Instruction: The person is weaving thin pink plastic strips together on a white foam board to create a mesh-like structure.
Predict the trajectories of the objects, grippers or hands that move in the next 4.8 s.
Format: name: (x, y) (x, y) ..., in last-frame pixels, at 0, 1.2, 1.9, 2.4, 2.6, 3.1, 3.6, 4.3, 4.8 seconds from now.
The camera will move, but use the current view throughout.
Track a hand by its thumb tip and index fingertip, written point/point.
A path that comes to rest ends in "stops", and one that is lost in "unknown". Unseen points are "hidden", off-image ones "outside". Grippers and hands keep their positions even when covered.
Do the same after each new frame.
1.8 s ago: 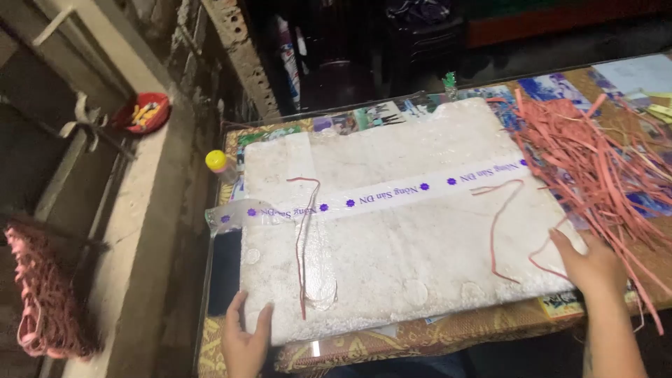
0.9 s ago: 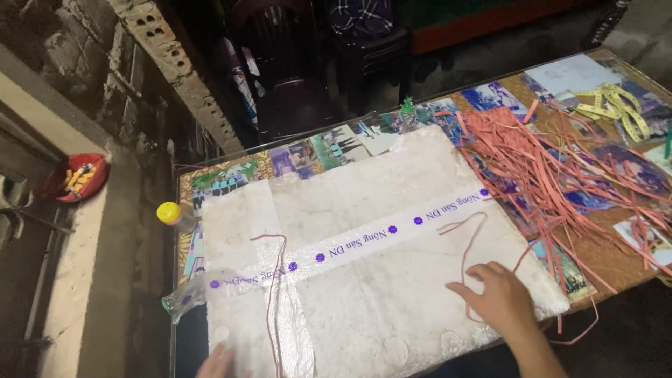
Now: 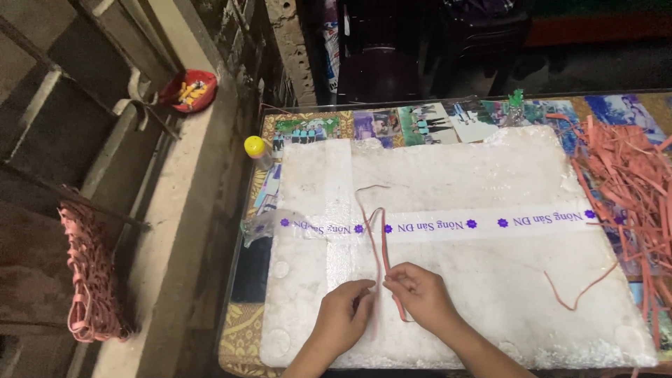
thin pink plastic strip: (378, 262) (382, 244) (362, 239) (349, 240) (353, 241) (366, 250) (393, 248) (393, 248) (371, 247)
thin pink plastic strip: (385, 257) (381, 264) (381, 264) (366, 254) (379, 252) (379, 258) (397, 263) (413, 239) (404, 248)
thin pink plastic strip: (581, 296) (570, 289) (440, 262) (442, 254) stops
left hand: (369, 297)/(374, 285) (387, 297)/(386, 264) (372, 273)/(375, 254) (367, 276)/(372, 258) (372, 281)/(377, 271) (379, 268)/(383, 268) (390, 214)/(392, 216) (395, 182)/(389, 180) (379, 272)/(384, 254)
right hand: (385, 283)/(387, 283) (532, 296)/(532, 287) (414, 304)/(419, 297) (379, 297)/(375, 284) (386, 278)/(384, 268) (385, 278)/(383, 266) (406, 307)/(401, 288) (444, 310)/(437, 285) (413, 311)/(411, 292)

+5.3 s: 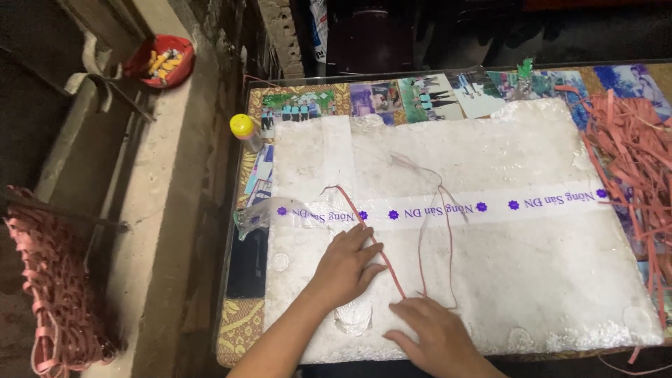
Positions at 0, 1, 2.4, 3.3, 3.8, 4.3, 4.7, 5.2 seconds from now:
thin pink plastic strip: (380, 250) (386, 249) (370, 255) (375, 250) (377, 251) (365, 250) (370, 246) (370, 246)
thin pink plastic strip: (420, 242) (389, 248) (388, 262) (384, 260) (387, 255) (381, 254) (378, 253) (374, 259)
left hand: (383, 266)/(381, 245) (388, 288)/(391, 256) (386, 295)/(378, 258) (366, 225)/(368, 204) (383, 290)/(385, 277) (371, 299)/(374, 277) (372, 297)/(378, 277) (372, 302)/(379, 281)
right hand: (387, 335)/(392, 308) (396, 305)/(389, 282) (404, 319)/(394, 312) (394, 316)/(389, 310) (402, 310)/(395, 304) (392, 306)/(386, 296) (386, 310)/(378, 300) (383, 318)/(373, 307)

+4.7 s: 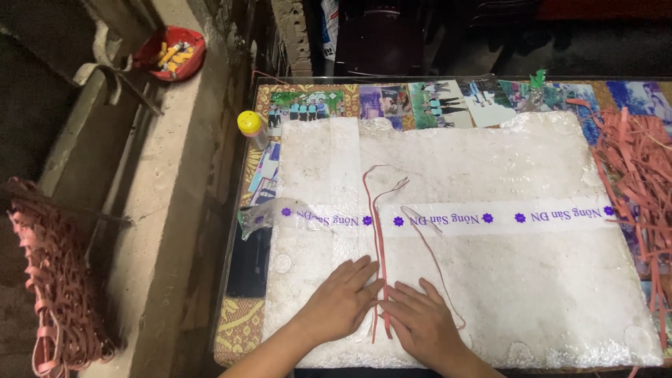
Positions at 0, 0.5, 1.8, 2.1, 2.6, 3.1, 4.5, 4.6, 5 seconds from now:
thin pink plastic strip: (435, 258) (435, 258) (444, 243) (474, 198) (412, 236) (386, 270) (387, 251) (390, 251) (392, 248)
left hand: (376, 302)/(382, 282) (376, 307)/(383, 286) (388, 314)/(387, 278) (387, 314)/(386, 278) (387, 313)/(386, 277) stops
right hand: (389, 315)/(381, 305) (385, 322)/(376, 311) (463, 274)/(464, 273) (463, 255)/(462, 253) (396, 282)/(395, 278) (390, 322)/(393, 321) (420, 218)/(412, 219) (422, 212)/(403, 209) (412, 192)/(406, 197)

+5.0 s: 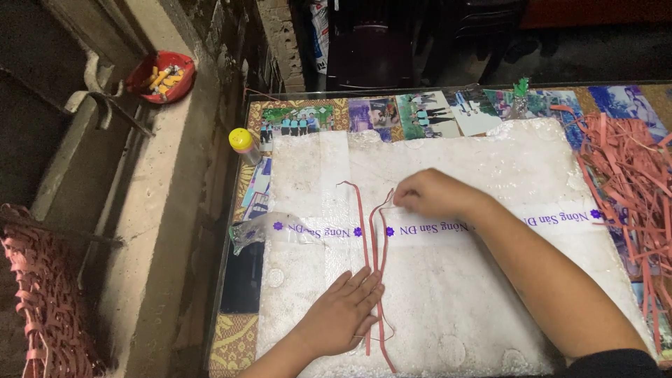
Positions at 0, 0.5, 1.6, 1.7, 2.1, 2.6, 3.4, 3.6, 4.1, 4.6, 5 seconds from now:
thin pink plastic strip: (384, 257) (384, 252) (382, 266) (382, 266) (380, 268) (397, 268) (384, 272) stops
thin pink plastic strip: hidden hidden hidden hidden hidden hidden hidden hidden (657, 223) (547, 239) (440, 297)
left hand: (377, 319)/(383, 288) (376, 321)/(382, 289) (377, 320)/(383, 288) (377, 320)/(383, 288) (377, 320)/(383, 289) (380, 316)/(385, 282) (374, 315)/(384, 294) (365, 311)/(376, 289) (367, 309)/(378, 289) (381, 315)/(389, 294) (379, 319)/(387, 296)
right hand: (399, 202)/(394, 207) (385, 175)/(378, 173) (382, 348)/(378, 323) (390, 333)/(380, 320) (403, 313)/(390, 308) (400, 313)/(390, 301) (400, 335)/(389, 318) (528, 281)/(525, 259) (655, 233)/(649, 235) (563, 270)/(558, 257) (414, 350)/(419, 355)

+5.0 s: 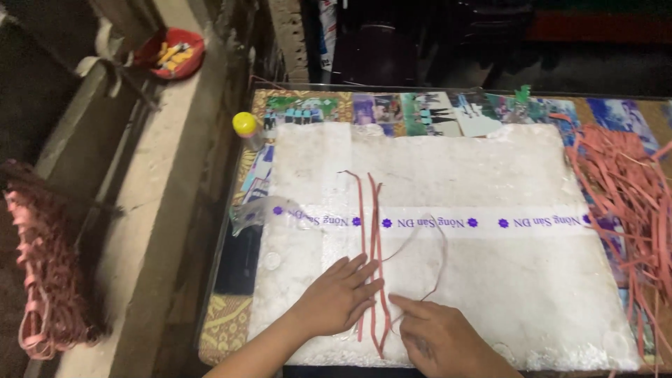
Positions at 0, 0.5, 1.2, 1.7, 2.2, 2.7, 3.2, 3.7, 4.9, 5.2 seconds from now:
thin pink plastic strip: (435, 286) (464, 279) (470, 242) (445, 230) (400, 257) (430, 197) (411, 211) (382, 266) (432, 264) (432, 264)
right hand: (406, 335)/(410, 340) (474, 323)/(467, 325) (454, 226)/(444, 224) (435, 218)/(440, 215) (401, 290)/(399, 279) (421, 197)/(419, 196) (410, 233)/(409, 234) (389, 315)/(380, 293) (416, 299)/(403, 283) (389, 292)/(388, 274)

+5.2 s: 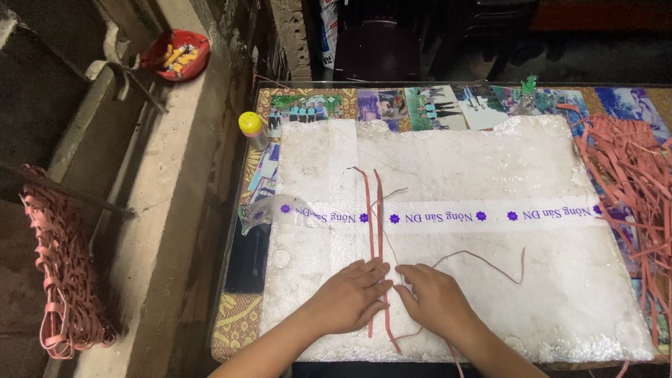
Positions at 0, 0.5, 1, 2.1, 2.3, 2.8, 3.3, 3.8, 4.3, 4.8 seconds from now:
thin pink plastic strip: (397, 262) (412, 263) (386, 260) stops
thin pink plastic strip: (438, 261) (438, 261) (438, 261) (438, 261) (438, 261) (440, 263) (439, 245) (433, 211) (426, 215) (441, 164)
right hand: (398, 288)/(397, 270) (419, 282)/(412, 257) (393, 271)/(388, 259) (406, 298)/(395, 285) (400, 310)/(395, 290) (426, 313)/(434, 278) (436, 290)/(429, 257) (429, 236)/(420, 211) (424, 219)/(420, 190) (446, 158)/(439, 129)

